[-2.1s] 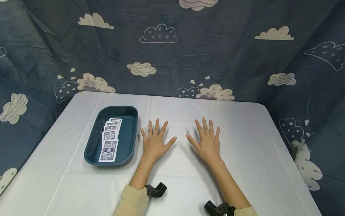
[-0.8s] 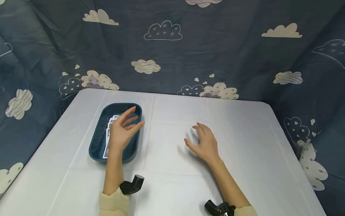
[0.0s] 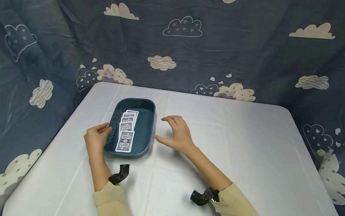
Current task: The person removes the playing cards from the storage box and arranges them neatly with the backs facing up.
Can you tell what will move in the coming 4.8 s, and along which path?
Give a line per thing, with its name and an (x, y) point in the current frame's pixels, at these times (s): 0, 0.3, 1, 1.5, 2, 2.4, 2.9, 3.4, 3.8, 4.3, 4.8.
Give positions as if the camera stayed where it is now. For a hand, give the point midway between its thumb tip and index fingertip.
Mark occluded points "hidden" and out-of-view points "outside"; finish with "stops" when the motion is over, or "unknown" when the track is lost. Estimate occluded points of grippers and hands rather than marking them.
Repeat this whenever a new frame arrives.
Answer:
blue-backed playing card: (125, 142) (125, 142) (124, 143) (124, 142) (123, 144) (124, 143) (166, 114) (168, 126) stops
right hand: (164, 129) (134, 138) (132, 142) (131, 142) (130, 142) (130, 141) (165, 116) (170, 125) (148, 125) (137, 140) (136, 143)

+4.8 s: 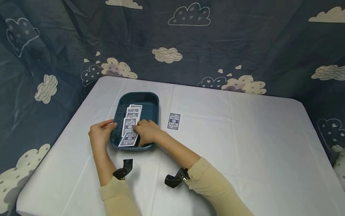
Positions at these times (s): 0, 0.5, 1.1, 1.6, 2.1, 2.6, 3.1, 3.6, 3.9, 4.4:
blue-backed playing card: (129, 139) (133, 136) (131, 138) (130, 137) (129, 137) (129, 137) (129, 137) (129, 137) (129, 130) (182, 112)
right hand: (142, 139) (137, 136) (142, 136) (140, 137) (139, 136) (137, 135) (137, 136) (135, 136) (134, 129) (184, 113)

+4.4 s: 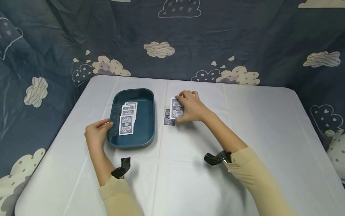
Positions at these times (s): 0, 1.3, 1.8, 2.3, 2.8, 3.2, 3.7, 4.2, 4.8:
blue-backed playing card: (177, 108) (187, 119) stops
blue-backed playing card: (126, 125) (126, 125) (125, 125) (124, 130) (124, 118) (171, 103) (206, 119) stops
right hand: (179, 108) (130, 120) (130, 127) (130, 130) (130, 117) (176, 105) (210, 120) (207, 118) (166, 108)

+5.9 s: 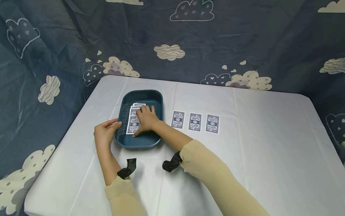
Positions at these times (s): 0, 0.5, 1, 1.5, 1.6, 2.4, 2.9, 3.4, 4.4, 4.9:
blue-backed playing card: (133, 125) (133, 118) (205, 107) (233, 126) stops
blue-backed playing card: hidden (135, 126) (135, 126) (135, 126) (135, 126) (135, 126) (135, 126) (133, 125) (133, 125) (179, 111)
right hand: (141, 125) (141, 118) (210, 111) (237, 127) (237, 127) (189, 106) (148, 116) (136, 127) (137, 124) (181, 113)

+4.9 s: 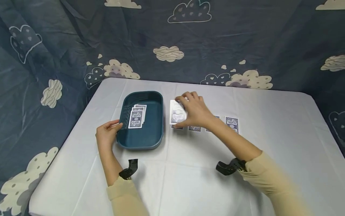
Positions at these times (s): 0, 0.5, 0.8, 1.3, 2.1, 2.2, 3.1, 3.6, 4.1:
blue-backed playing card: (178, 112) (248, 120) (254, 128) (253, 128) stops
right hand: (180, 113) (248, 121) (254, 129) (254, 128) (193, 108) (177, 110) (140, 119) (138, 121) (147, 117)

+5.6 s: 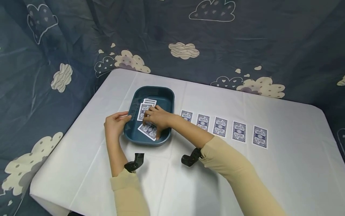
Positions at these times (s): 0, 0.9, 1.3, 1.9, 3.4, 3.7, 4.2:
blue-backed playing card: (148, 130) (148, 133) (154, 113) (266, 121) (282, 144) stops
right hand: (155, 132) (152, 132) (158, 115) (266, 121) (171, 104) (150, 109) (153, 113)

